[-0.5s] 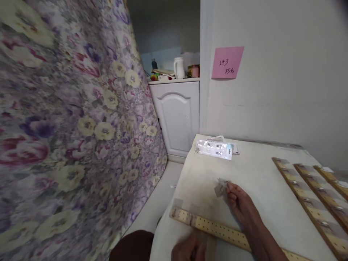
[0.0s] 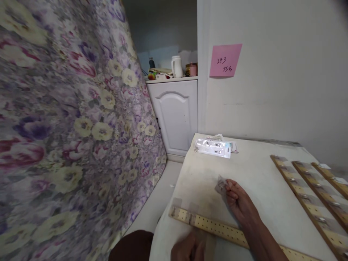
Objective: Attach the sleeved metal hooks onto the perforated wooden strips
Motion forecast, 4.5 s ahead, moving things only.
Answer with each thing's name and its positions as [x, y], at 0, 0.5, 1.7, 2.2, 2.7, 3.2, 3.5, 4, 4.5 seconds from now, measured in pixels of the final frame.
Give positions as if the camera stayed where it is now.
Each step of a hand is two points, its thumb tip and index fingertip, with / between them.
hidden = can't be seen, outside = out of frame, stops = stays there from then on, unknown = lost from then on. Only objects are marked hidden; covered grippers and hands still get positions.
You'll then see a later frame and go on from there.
metal hook with clear sleeve: [222, 183] [227, 179] [221, 190] [222, 204] [219, 207] [216, 223] [211, 225] stops
right hand: [228, 183]/[229, 183] [230, 185]/[229, 182] [227, 181]/[221, 184] [221, 195]/[217, 196] [219, 194]/[219, 192] [215, 209]/[215, 208] [214, 218]/[213, 218] [212, 213]/[211, 213] [212, 213]/[211, 214]

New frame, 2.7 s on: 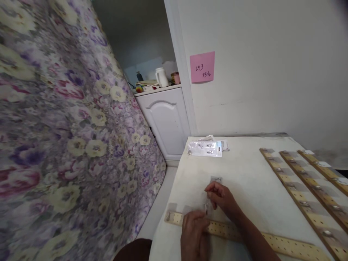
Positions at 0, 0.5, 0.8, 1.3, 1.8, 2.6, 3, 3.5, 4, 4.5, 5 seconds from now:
metal hook with clear sleeve: [208, 207] [206, 223] [203, 226] stops
left hand: [201, 227]/[208, 224] [202, 225]/[207, 237] [202, 231]/[206, 245] [202, 250]/[206, 249] [201, 254]/[202, 232] [199, 259]/[202, 234] stops
right hand: [207, 194]/[208, 193] [205, 209]/[206, 209] [205, 219]/[205, 218] [205, 214]/[204, 214] [205, 214]/[204, 214] [205, 215]/[204, 215] [206, 215]/[205, 215] [205, 214]/[204, 215] [206, 214]/[205, 215] [205, 214]/[205, 215] [204, 219]/[204, 216]

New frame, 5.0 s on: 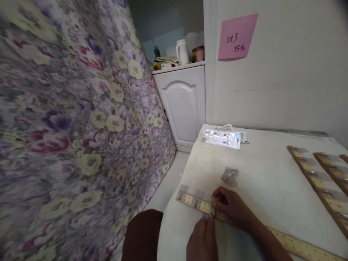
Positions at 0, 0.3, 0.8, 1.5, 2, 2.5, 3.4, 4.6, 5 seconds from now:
perforated wooden strip: [243, 223] [243, 223] [243, 223] [246, 222] [241, 220] [237, 221] [235, 215] stops
metal hook with clear sleeve: [214, 209] [214, 209] [214, 208] [212, 194] stops
metal hook with clear sleeve: hidden hidden hidden hidden hidden hidden [237, 180] [215, 207] [216, 209]
left hand: [205, 235]/[211, 217] [205, 235]/[211, 217] [204, 236]/[210, 215] [209, 231]/[212, 222] [208, 229]/[212, 223] [210, 224]/[215, 224] [216, 215]/[221, 220] [210, 206]/[215, 208] [213, 212]/[215, 217]
right hand: [215, 204]/[215, 200] [215, 206]/[215, 200] [216, 206]/[212, 194] [257, 235]/[250, 224] [247, 229]/[243, 220] [242, 215]/[242, 210] [245, 181]/[244, 187] [220, 201]/[217, 203] [221, 201]/[217, 201]

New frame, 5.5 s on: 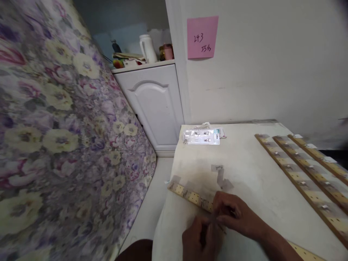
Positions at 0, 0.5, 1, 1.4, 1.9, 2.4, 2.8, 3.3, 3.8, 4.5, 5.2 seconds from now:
metal hook with clear sleeve: [214, 220] [218, 211] [219, 206] stops
left hand: [215, 224]/[215, 234] [210, 220]/[213, 226] [211, 226]/[216, 227] [213, 230]/[218, 219] [211, 232]/[217, 214] [210, 233]/[216, 214] stops
right hand: [217, 220]/[218, 219] [218, 202]/[219, 200] [221, 198]/[218, 196] [221, 199]/[219, 198] stops

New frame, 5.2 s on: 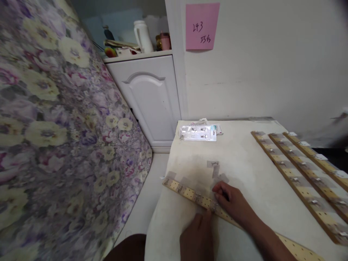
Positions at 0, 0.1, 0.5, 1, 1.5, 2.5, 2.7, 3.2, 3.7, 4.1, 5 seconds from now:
perforated wooden strip: [227, 216] [227, 216] [227, 216] [227, 216] [227, 216] [235, 219] [233, 214] [227, 209] [228, 200] stops
metal hook with clear sleeve: [214, 204] [214, 204] [214, 205] [214, 206] [214, 205] [204, 184] stops
metal hook with clear sleeve: [223, 178] [223, 178] [223, 178] [223, 178] [223, 178] [223, 178] [223, 178] [223, 178] [222, 180] [229, 175] [222, 205]
left hand: [202, 230]/[209, 210] [201, 230]/[210, 210] [202, 229]/[211, 210] [203, 227]/[212, 209] [203, 225]/[212, 208] [205, 221]/[212, 212] [203, 220]/[208, 210] [203, 213]/[210, 210] [201, 198]/[209, 195] [214, 200]/[216, 198] [217, 205]/[217, 210]
right hand: [218, 195]/[215, 195] [218, 195]/[215, 194] [216, 197]/[215, 195] [216, 203]/[213, 194] [216, 204]/[213, 191] [249, 231]/[249, 227] [241, 221]/[241, 218] [230, 209]/[232, 206] [227, 179]/[224, 175] [237, 181]/[239, 185] [228, 208]/[229, 213]

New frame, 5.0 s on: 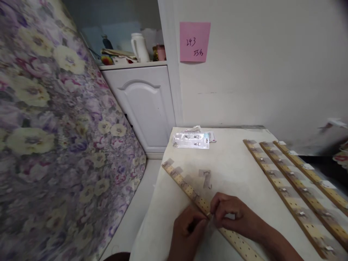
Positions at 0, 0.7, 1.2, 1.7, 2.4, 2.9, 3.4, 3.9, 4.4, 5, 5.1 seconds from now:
metal hook with clear sleeve: [211, 220] [213, 233] [210, 229] [209, 227] [209, 216] [210, 208] stops
left hand: [206, 220]/[206, 225] [213, 233]/[214, 231] [210, 227]/[206, 226] [204, 219]/[201, 214] [207, 218]/[201, 215] [201, 224]/[207, 220] [199, 223]/[203, 214] [199, 224]/[206, 213] [199, 228]/[206, 213] stops
right hand: [216, 224]/[216, 230] [217, 245]/[217, 243] [217, 229]/[213, 224] [221, 238]/[215, 221] [215, 212]/[212, 206] [213, 206]/[210, 202] stops

